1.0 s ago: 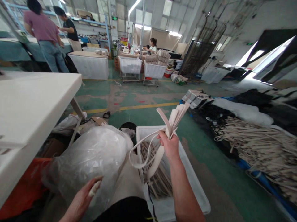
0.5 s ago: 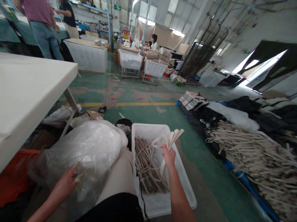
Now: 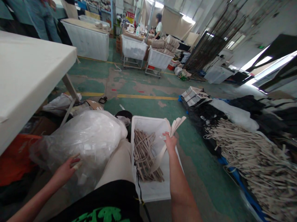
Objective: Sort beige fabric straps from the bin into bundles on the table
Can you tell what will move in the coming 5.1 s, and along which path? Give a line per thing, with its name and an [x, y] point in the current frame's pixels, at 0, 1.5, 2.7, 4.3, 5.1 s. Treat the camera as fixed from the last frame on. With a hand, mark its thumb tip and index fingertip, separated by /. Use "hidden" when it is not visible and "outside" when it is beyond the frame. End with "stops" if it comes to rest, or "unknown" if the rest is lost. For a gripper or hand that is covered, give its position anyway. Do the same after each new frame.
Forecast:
bunch of beige fabric straps: [171, 134] [131, 133] [112, 157] [124, 144] [103, 164]
translucent plastic sleeve: hidden hidden hidden [14, 92] [79, 159]
left hand: [81, 163]/[80, 157] [131, 162]/[131, 156] [117, 172]/[118, 180] [40, 111]/[42, 112] [83, 153]/[81, 159]
right hand: [166, 134]/[165, 132] [127, 128]/[121, 128] [103, 166]/[107, 170] [115, 151]/[118, 155] [93, 175]/[102, 176]

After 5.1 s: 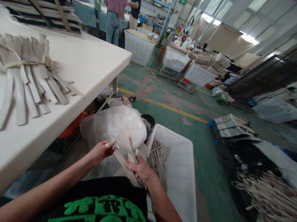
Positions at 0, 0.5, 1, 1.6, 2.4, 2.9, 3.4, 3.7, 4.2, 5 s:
bunch of beige fabric straps: [132, 159] [130, 156] [130, 153] [131, 147] [125, 153] [129, 149] [125, 150] [125, 150] [124, 155] [131, 154]
translucent plastic sleeve: [114, 145] [112, 146] [110, 141] [117, 147] [106, 131] [106, 114] [108, 126] [110, 130] [106, 128] [107, 130]
left hand: [118, 141]/[115, 145] [118, 146]/[114, 148] [116, 143]/[112, 146] [122, 147]/[119, 148] [115, 138]/[118, 142] [114, 121]/[116, 126] [120, 138]/[121, 141] [120, 137]/[121, 141] [119, 140]/[123, 144] [117, 136]/[120, 138]
right hand: [124, 165]/[127, 169] [123, 162]/[126, 166] [123, 161]/[125, 165] [128, 156]/[127, 160] [123, 163]/[123, 166] [123, 156]/[122, 159] [121, 157]/[121, 161] [122, 158]/[122, 161] [124, 162]/[123, 165] [126, 163]/[128, 169]

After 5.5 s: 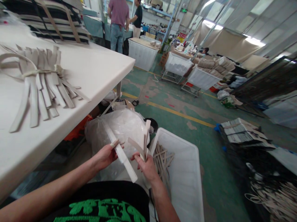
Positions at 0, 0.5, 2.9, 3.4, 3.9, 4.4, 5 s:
bunch of beige fabric straps: [144, 148] [145, 152] [193, 151] [211, 161] [219, 164] [296, 200] [228, 170]
translucent plastic sleeve: [116, 144] [117, 143] [152, 168] [180, 149] [182, 139] [233, 153] [196, 151]
left hand: [120, 142]/[122, 144] [119, 140]/[122, 141] [129, 166]/[126, 174] [121, 163]/[122, 167] [117, 162]/[117, 164] [115, 164]/[116, 163] [115, 161]/[115, 159]
right hand: [133, 156]/[132, 159] [135, 162]/[134, 165] [184, 150]/[181, 159] [203, 159]/[198, 159] [210, 154]/[208, 154] [286, 182]/[284, 186] [223, 158]/[223, 161]

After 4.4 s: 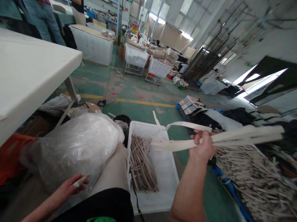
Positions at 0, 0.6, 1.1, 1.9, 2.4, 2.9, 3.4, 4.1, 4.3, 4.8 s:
bunch of beige fabric straps: [209, 141] [180, 137] [177, 161] [171, 158] [162, 157] [157, 156] [142, 155] [114, 151] [96, 160] [99, 149]
translucent plastic sleeve: [179, 124] [160, 131] [159, 143] hidden hidden hidden hidden hidden hidden hidden
translucent plastic sleeve: hidden hidden hidden hidden hidden hidden [81, 159] [62, 183] [71, 181] [84, 200]
left hand: [82, 181]/[85, 179] [82, 178]/[84, 174] [79, 165]/[79, 163] [81, 146]/[82, 148] [84, 133]/[82, 132] [88, 157]/[82, 161] [84, 156]/[80, 159] [57, 185]/[65, 177] [66, 200]/[75, 191] [77, 202]/[86, 196]
right hand: [204, 132]/[204, 135] [176, 130]/[177, 131] [175, 151]/[177, 153] [170, 148]/[171, 148] [157, 148]/[158, 147] [154, 148]/[154, 147] [137, 147]/[138, 147] [104, 157]/[101, 162] [87, 168]/[80, 174] [87, 160]/[88, 162]

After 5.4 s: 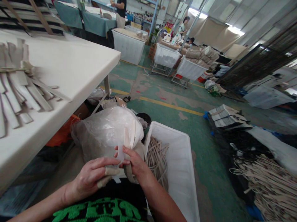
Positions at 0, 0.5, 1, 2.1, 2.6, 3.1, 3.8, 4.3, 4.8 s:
bunch of beige fabric straps: [129, 148] [135, 137] [132, 136] [139, 138] [132, 151] [121, 161] [120, 161] stops
translucent plastic sleeve: [120, 159] [119, 155] [120, 154] [108, 126] [102, 114] [112, 136] stops
left hand: [111, 175]/[119, 172] [116, 161]/[118, 154] [123, 161]/[120, 164] [114, 134]/[110, 141] [107, 120]/[107, 124] [110, 135]/[112, 136] [112, 134]/[112, 138] [112, 135]/[112, 138] [114, 137]/[113, 139]
right hand: [122, 147]/[115, 150] [123, 145]/[123, 150] [123, 143]/[124, 147] [135, 140]/[127, 144] [127, 158]/[127, 173] [117, 170]/[121, 186] [115, 170]/[119, 183] [114, 172]/[118, 182] [114, 170]/[118, 180]

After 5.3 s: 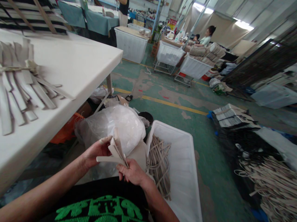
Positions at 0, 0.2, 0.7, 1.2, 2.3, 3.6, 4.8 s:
bunch of beige fabric straps: [119, 157] [118, 161] [120, 161] [124, 154] [124, 150] [128, 149] [123, 153]
translucent plastic sleeve: [111, 138] [110, 136] [100, 126] [105, 131] [103, 131] [108, 135] [108, 141]
left hand: [113, 138]/[115, 141] [112, 143]/[112, 144] [100, 133]/[103, 131] [114, 143]/[112, 146] [114, 145]/[113, 146] [120, 150]/[119, 153] [118, 163]/[121, 172]
right hand: [115, 166]/[119, 175] [116, 172]/[119, 176] [118, 173]/[120, 177] [119, 162]/[119, 169] [124, 162]/[122, 162] [123, 154]/[123, 160] [119, 163]/[125, 166]

